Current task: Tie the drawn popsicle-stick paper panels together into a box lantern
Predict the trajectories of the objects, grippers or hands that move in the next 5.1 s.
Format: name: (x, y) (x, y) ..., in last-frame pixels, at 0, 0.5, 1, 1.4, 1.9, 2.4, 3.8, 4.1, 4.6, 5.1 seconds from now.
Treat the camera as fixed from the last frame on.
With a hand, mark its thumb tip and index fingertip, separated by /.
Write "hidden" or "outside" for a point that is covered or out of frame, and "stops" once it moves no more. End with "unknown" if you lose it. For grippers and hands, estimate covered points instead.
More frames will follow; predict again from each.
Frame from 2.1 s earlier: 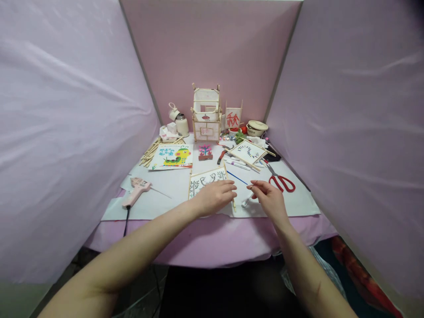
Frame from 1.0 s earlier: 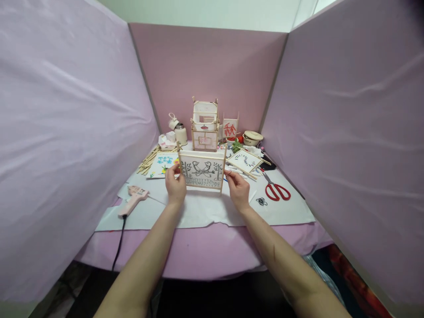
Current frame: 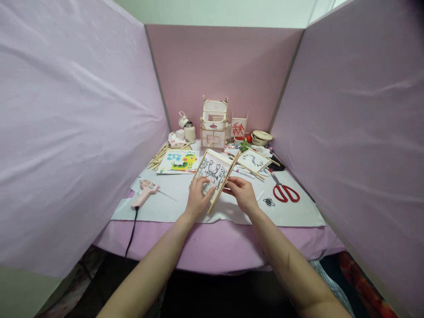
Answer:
hinged pair of stick-framed panels with black line drawings: (215, 174) (215, 172) (212, 165) (206, 161) (206, 161) (206, 161) (205, 157) (205, 155) (207, 155) (199, 150)
stick-framed panel with a dashed swirl drawing: (253, 162) (253, 162) (253, 162) (253, 162) (250, 160) (260, 146) (217, 182) (215, 179) (214, 179) (208, 188)
left hand: (214, 188)/(211, 183) (215, 195)/(211, 191) (209, 192)/(208, 193) (191, 203)/(189, 209) (194, 204)/(191, 209) (195, 203)/(191, 209) (198, 207)/(199, 201) stops
right hand: (225, 182)/(223, 181) (227, 181)/(225, 179) (227, 180)/(224, 179) (233, 160)/(230, 161) (255, 171)/(255, 170) (262, 162)/(260, 163) (200, 200)/(200, 203) (201, 199)/(201, 202) (209, 192)/(209, 182) (193, 167)/(192, 170)

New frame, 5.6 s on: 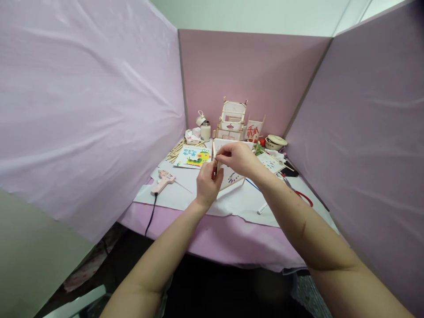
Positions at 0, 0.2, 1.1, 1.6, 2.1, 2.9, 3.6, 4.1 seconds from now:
stick-framed panel with a dashed swirl drawing: (231, 177) (231, 176) (222, 161) (224, 162) (223, 170) (228, 166) (228, 157) (226, 165)
left hand: (222, 168)/(220, 168) (221, 168)/(218, 173) (218, 168)/(217, 159) (222, 168)/(222, 160) (220, 168)/(220, 166) (223, 168)/(219, 156) (220, 167)/(218, 159) (220, 194)/(214, 189)
right hand: (220, 157)/(217, 162) (218, 157)/(217, 155) (226, 185)/(226, 189) (227, 152)/(225, 143) (216, 158)/(217, 146) (233, 165)/(230, 156) (225, 170)/(220, 160) (226, 187)/(223, 188)

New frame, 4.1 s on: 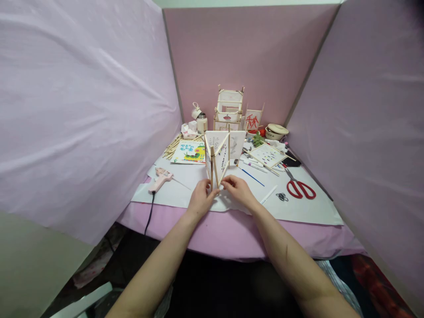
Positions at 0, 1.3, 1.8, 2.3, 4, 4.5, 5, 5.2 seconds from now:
hinged pair of stick-framed panels with black line drawings: (216, 144) (218, 144) (219, 143) (220, 143) (219, 143) (219, 143) (219, 137) (234, 124)
stick-framed panel with a dashed swirl drawing: (223, 160) (226, 160) (227, 159) (226, 159) (227, 159) (225, 159) (222, 156) (216, 146)
black elastic band: hidden hidden hidden (282, 195) hidden hidden (251, 237) (242, 203)
left hand: (218, 190)/(212, 185) (218, 192)/(218, 195) (221, 192)/(220, 194) (222, 193)/(220, 195) (221, 192)/(220, 194) (221, 192)/(219, 194) (222, 191)/(222, 195) (226, 185)/(226, 187)
right hand: (223, 183)/(221, 184) (219, 191)/(214, 192) (284, 196)/(280, 195) (285, 198)/(283, 200) unknown

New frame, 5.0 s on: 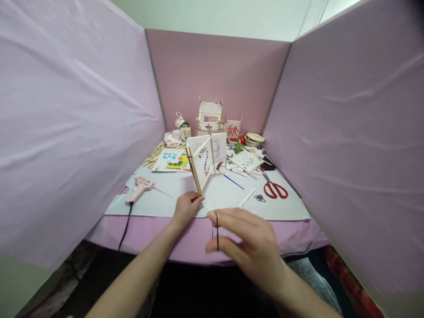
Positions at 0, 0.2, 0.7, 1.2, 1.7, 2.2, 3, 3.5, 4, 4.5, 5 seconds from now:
hinged pair of stick-framed panels with black line drawings: (199, 145) (212, 133) (198, 161) (198, 168) stops
stick-framed panel with a dashed swirl drawing: (203, 163) (195, 153) (185, 176) (190, 187) (193, 186) stops
black elastic band: (217, 231) (220, 205) (217, 209) (218, 203) (220, 202) (222, 204) (213, 205) (217, 203) (222, 202) (217, 199) (218, 199)
left hand: (203, 197)/(203, 201) (206, 190)/(206, 192) (206, 194)/(205, 196) (214, 201)/(214, 207) (207, 205)/(211, 197) (207, 201)/(210, 198) (209, 202)/(217, 194) (208, 197)/(215, 192) (210, 204)/(218, 200) (214, 201)/(216, 199) (212, 201)/(217, 199)
right hand: (209, 244)/(205, 224) (215, 210)/(214, 200) (215, 208)/(213, 204) (217, 203)/(213, 201) (220, 201)/(218, 202) (218, 207)/(220, 195) (211, 205)/(210, 197) (222, 215)/(223, 218) (223, 196)/(226, 200) (219, 200)/(216, 200) (225, 204)/(226, 198)

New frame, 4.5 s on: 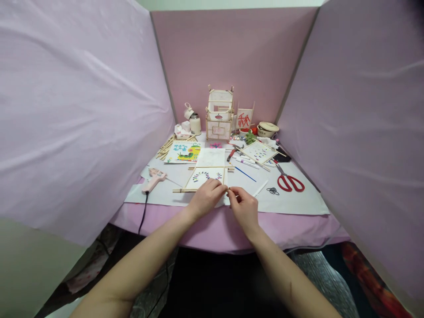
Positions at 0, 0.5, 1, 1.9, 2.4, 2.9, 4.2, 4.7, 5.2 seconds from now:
hinged pair of stick-framed panels with black line drawings: (211, 159) (210, 159) (210, 159) (207, 156) (237, 146) (244, 159) (219, 148) (221, 148) (224, 149)
stick-framed panel with a dashed swirl drawing: (206, 178) (205, 177) (204, 180) (196, 184) (204, 167) (198, 156) (196, 167) stops
black elastic band: (228, 190) (228, 190) (226, 195) (212, 215) hidden hidden hidden hidden hidden
left hand: (225, 192)/(227, 190) (222, 192)/(227, 190) (220, 197)/(224, 193) (196, 200)/(194, 194) (185, 172)/(187, 162) (189, 162)/(182, 152) (206, 195)/(205, 195) (207, 195)/(204, 196) (205, 195)/(202, 201)
right hand: (230, 192)/(227, 191) (237, 195)/(237, 190) (230, 194)/(230, 193) (221, 152)/(221, 145) (240, 132)/(236, 137) unknown

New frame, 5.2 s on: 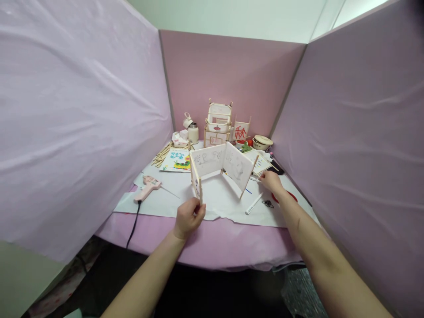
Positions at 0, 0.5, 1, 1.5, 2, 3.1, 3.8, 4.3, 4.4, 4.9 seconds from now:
hinged pair of stick-framed panels with black line drawings: (223, 161) (224, 162) (221, 150) (226, 152) (227, 152) (237, 153) (238, 153) (230, 153) (229, 152) (233, 152)
stick-framed panel with a dashed swirl drawing: (195, 178) (197, 179) (195, 168) (197, 169) (197, 170) (196, 170) (199, 180) (200, 180) (201, 180) (203, 178)
stick-framed panel with scattered colored dots: (260, 163) hidden (246, 172) (227, 179) (228, 181) (217, 188) (223, 186) (227, 179) (229, 179) (236, 178)
left hand: (203, 206)/(199, 213) (206, 202)/(202, 210) (204, 189)/(200, 197) (205, 195)/(205, 194) (210, 198)/(206, 194) (202, 187)/(200, 180) (212, 167)/(211, 169) stops
right hand: (257, 178)/(262, 180) (255, 189)/(257, 191) (213, 198)/(214, 200) (208, 204)/(205, 206) (210, 203)/(208, 205) (205, 158)/(201, 163) (209, 158)/(207, 160) (271, 176)/(268, 174) (277, 195)/(276, 195) (275, 205)/(273, 206)

